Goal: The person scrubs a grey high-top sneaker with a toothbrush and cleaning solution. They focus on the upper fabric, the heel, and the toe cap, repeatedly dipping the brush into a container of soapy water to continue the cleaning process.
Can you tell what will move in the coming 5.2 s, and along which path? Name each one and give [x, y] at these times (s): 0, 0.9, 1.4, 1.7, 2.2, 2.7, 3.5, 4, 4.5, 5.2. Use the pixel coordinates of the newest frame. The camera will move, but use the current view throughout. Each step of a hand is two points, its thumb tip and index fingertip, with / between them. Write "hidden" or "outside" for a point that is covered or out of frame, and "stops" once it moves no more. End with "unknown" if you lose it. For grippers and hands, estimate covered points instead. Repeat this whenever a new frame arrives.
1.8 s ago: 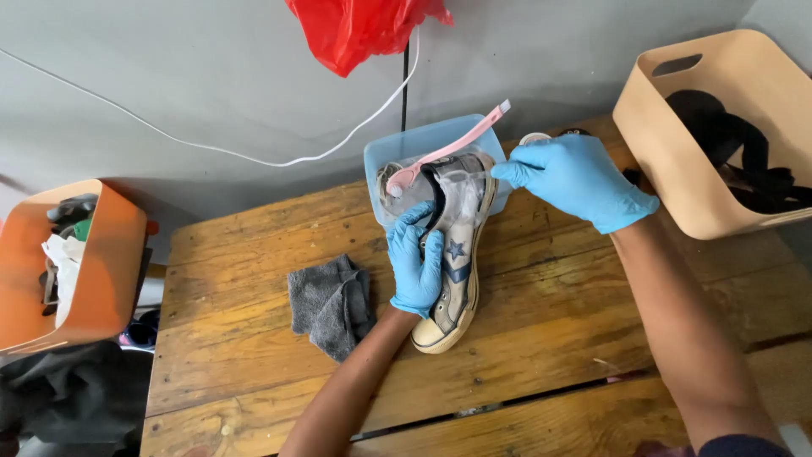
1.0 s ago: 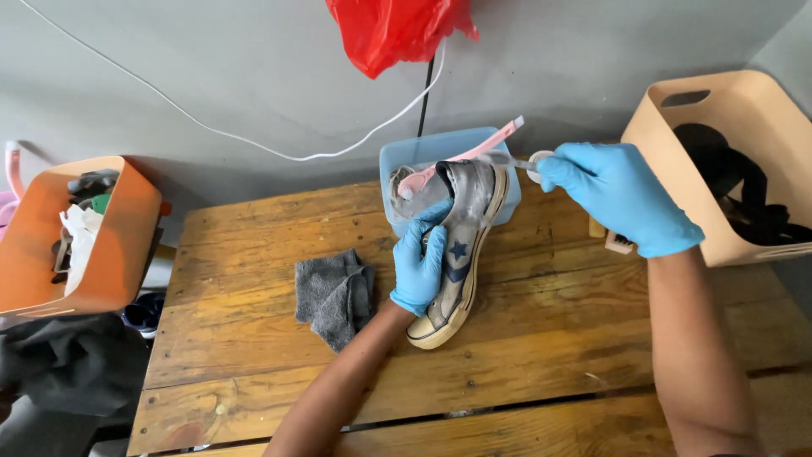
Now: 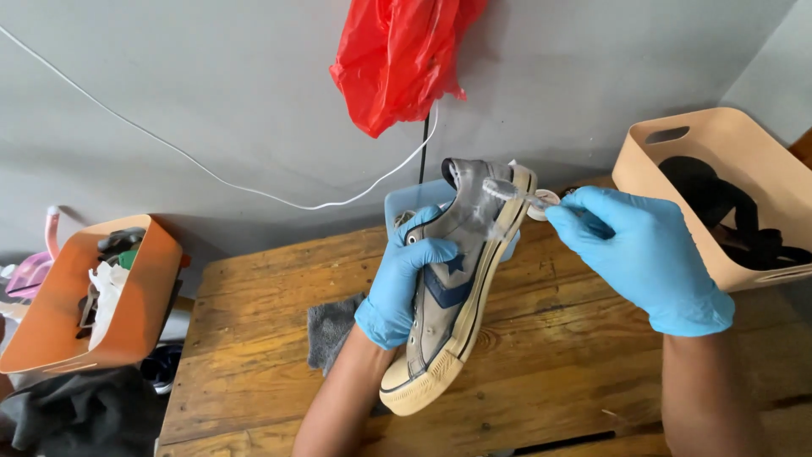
grey sneaker with navy star: [453, 277] [449, 264] [451, 270] [446, 266] [445, 265] [446, 252] [456, 233] [455, 229] [449, 241] [438, 258]
clear toothbrush with white bristles: [535, 201] [502, 202] [508, 192] [506, 203] [503, 214] [498, 213] [496, 201] [486, 210] [495, 207] [477, 235]
left hand: [454, 250]/[429, 219] [451, 250]/[452, 222] [459, 260]/[453, 250] [441, 254]/[445, 202] [448, 258]/[451, 201] [443, 259]/[417, 252] [465, 244]/[438, 262] [457, 240]/[432, 260] [453, 249]/[415, 260] [442, 260]/[403, 254]
right hand: [559, 208]/[575, 222] [518, 196]/[539, 224] [529, 194]/[545, 220] [529, 203]/[546, 224] [524, 211]/[552, 229] [519, 204]/[536, 252] [516, 205]/[532, 237] [507, 223]/[519, 249] [521, 213]/[527, 232] [493, 235]/[506, 246]

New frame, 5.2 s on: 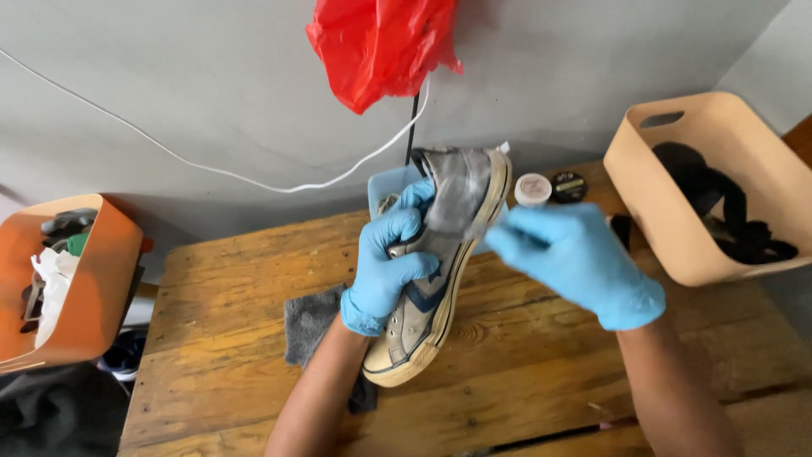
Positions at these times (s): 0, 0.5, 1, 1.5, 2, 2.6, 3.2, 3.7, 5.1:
grey sneaker with navy star: [436, 256] [430, 253] [423, 244] [388, 241] [424, 249] [430, 253] [431, 250] [440, 256] [437, 254]
clear toothbrush with white bristles: [480, 230] [484, 224] [495, 208] [480, 212] [510, 179] [491, 233] [485, 216] [480, 222] [496, 187]
left hand: [441, 258]/[398, 252] [431, 246]/[398, 246] [417, 240]/[376, 230] [389, 220]/[361, 217] [421, 240]/[391, 224] [411, 243]/[404, 204] [412, 237]/[405, 193] [429, 248]/[423, 210] [424, 238]/[418, 224]
right hand: [497, 231]/[511, 242] [508, 225]/[516, 230] [513, 211]/[543, 225] [499, 206]/[504, 214] [528, 184]/[522, 173] [513, 240]/[523, 253] [505, 221]/[507, 240] [496, 233]/[500, 248] [516, 198]/[521, 210]

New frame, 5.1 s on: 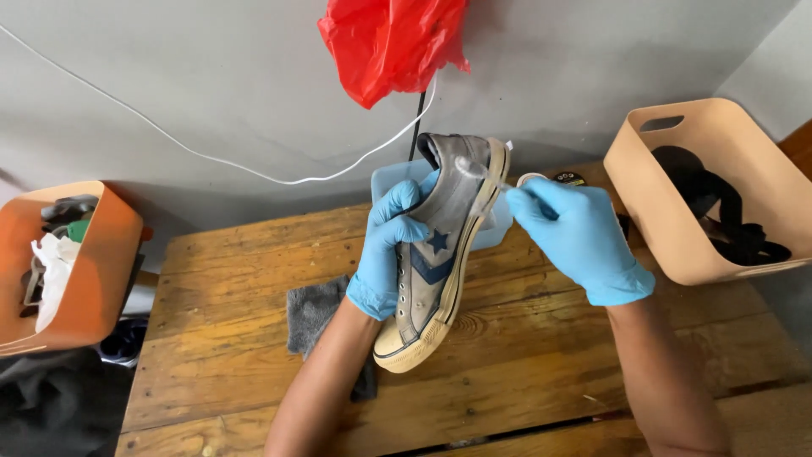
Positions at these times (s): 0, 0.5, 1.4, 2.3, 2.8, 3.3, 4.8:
grey sneaker with navy star: [439, 246] [448, 260] [515, 228] [435, 217] [436, 221] [443, 234] [454, 252]
clear toothbrush with white bristles: [499, 183] [536, 152] [629, 114] hidden hidden [525, 176] [527, 178]
left hand: [426, 230]/[422, 217] [425, 234]/[426, 209] [479, 226]/[491, 186] [395, 183]/[402, 168] [409, 184]/[410, 193] [420, 179]/[423, 175] [438, 219]/[440, 162]
right hand: [518, 194]/[522, 206] [520, 187]/[506, 159] [584, 157]/[615, 174] [483, 194]/[497, 203] [480, 202]/[490, 206] [543, 180]/[537, 174] [549, 189]/[556, 195]

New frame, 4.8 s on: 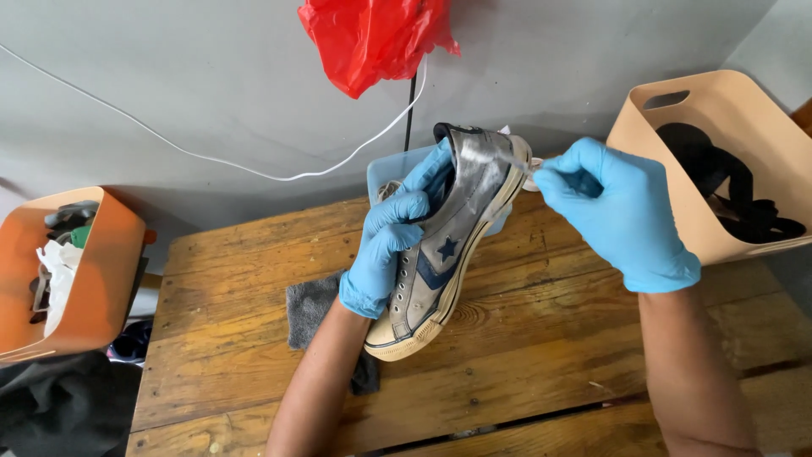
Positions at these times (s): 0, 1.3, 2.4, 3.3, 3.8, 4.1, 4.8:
grey sneaker with navy star: [447, 244] [433, 240] [429, 241] [431, 242] [440, 249] [440, 252] [441, 246]
clear toothbrush with white bristles: [520, 165] [500, 173] [461, 219] [480, 199] [508, 173] [501, 184] [508, 184]
left hand: [429, 211]/[429, 152] [406, 219]/[427, 157] [401, 227]/[421, 143] [405, 219]/[430, 169] [419, 233]/[448, 189] [410, 237]/[432, 229] [416, 231]/[431, 204]
right hand: [543, 175]/[550, 181] [523, 184]/[531, 180] [481, 225]/[491, 219] [495, 206]/[505, 205] [536, 176]/[541, 180] [531, 191]/[537, 200] [536, 183]/[543, 193]

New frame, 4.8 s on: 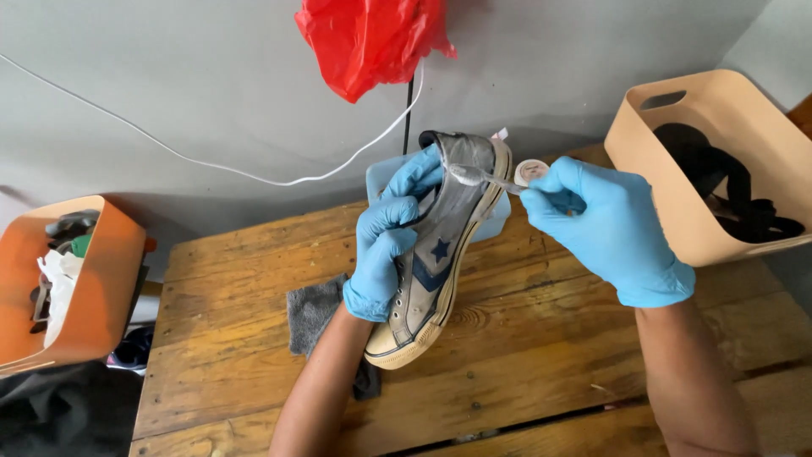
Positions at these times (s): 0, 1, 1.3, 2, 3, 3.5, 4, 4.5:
grey sneaker with navy star: [439, 248] [408, 235] [413, 233] [379, 229] [405, 229] [417, 236] [421, 236] [412, 234]
clear toothbrush with white bristles: [505, 185] [461, 207] [476, 183] hidden [528, 122] [461, 193] [459, 193] [466, 193]
left hand: [415, 233]/[428, 207] [380, 217]/[400, 175] [390, 213]/[408, 174] [361, 198]/[378, 165] [370, 195]/[394, 143] [376, 206]/[406, 167] [396, 196]/[406, 207] [401, 180]/[410, 195]
right hand: [533, 185]/[540, 194] [477, 202]/[489, 207] [487, 193]/[495, 194] [478, 197]/[480, 203] [554, 143]/[551, 144] [484, 202]/[485, 192] stops

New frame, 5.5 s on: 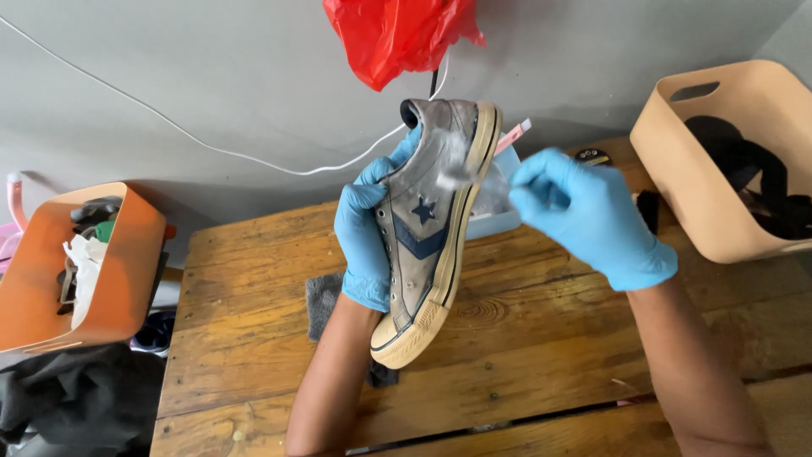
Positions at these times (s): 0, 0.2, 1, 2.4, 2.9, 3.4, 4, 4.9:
grey sneaker with navy star: [426, 223] [427, 225] [443, 235] [432, 229] [412, 221] [427, 225] stops
clear toothbrush with white bristles: [496, 188] [473, 216] [503, 185] [482, 220] [485, 181] [485, 196] [532, 159] [492, 192]
left hand: [400, 175]/[421, 161] [400, 182]/[414, 180] [427, 202]/[447, 182] [398, 189]/[409, 185] [378, 187]/[373, 190] [401, 186]/[404, 188] [388, 189]/[420, 154] [394, 192]/[400, 188]
right hand: [522, 193]/[520, 182] [498, 220]/[495, 208] [522, 192]/[525, 179] [508, 218]/[503, 213] [507, 191]/[505, 189] [495, 196]/[503, 202] [566, 170]/[564, 177] [521, 196]/[522, 190]

